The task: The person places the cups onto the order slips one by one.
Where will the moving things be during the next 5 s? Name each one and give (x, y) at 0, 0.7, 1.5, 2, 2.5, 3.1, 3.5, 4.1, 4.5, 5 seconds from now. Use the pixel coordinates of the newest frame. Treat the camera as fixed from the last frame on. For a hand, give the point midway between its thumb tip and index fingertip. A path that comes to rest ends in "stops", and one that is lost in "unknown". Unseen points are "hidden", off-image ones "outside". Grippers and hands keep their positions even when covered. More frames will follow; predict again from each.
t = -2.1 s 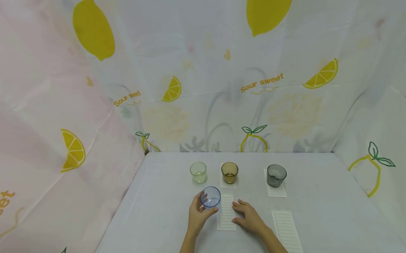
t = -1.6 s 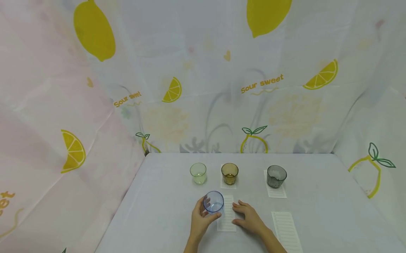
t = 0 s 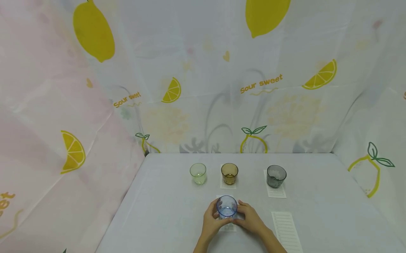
left hand: (223, 209) (221, 212) (222, 213) (221, 213) (221, 213) (215, 212) (200, 205) (183, 192) (181, 186) (182, 186)
right hand: (229, 216) (229, 216) (228, 216) (228, 216) (229, 216) (230, 213) (244, 214) (273, 216) (280, 222) (284, 231)

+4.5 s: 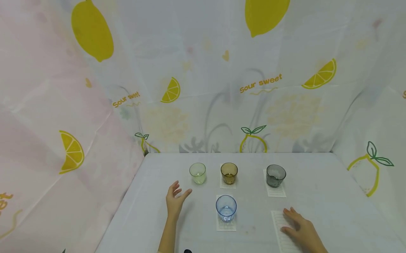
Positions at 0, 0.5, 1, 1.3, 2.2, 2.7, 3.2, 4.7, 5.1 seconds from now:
white paper order slip: (285, 232) (286, 231) (286, 230) (286, 226) (286, 223) stops
left hand: (180, 186) (181, 186) (185, 188) (185, 188) (187, 181) (191, 177) (192, 173) (188, 177) (186, 175)
right hand: (280, 221) (284, 230) (285, 234) (285, 230) (284, 227) stops

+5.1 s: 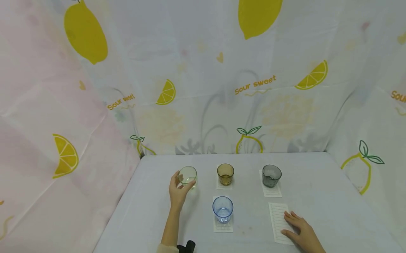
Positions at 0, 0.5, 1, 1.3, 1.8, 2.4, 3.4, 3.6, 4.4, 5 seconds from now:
light green transparent cup: (188, 177) (188, 174) (195, 173) (201, 174) (214, 179) (228, 187) (251, 201) (255, 204) (268, 211) (274, 214)
left hand: (183, 176) (183, 175) (190, 172) (196, 174) (209, 179) (224, 187) (247, 201) (252, 204) (264, 211) (271, 214)

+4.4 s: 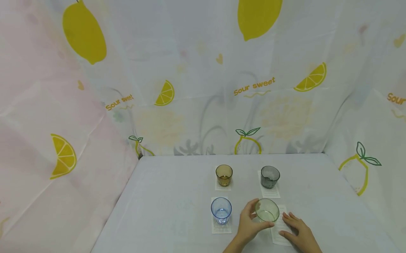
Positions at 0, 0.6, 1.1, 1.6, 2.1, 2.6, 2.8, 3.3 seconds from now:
light green transparent cup: (266, 212) (273, 215) (276, 217) stops
left hand: (263, 212) (269, 215) (271, 218) (270, 221) (272, 220) (270, 226) stops

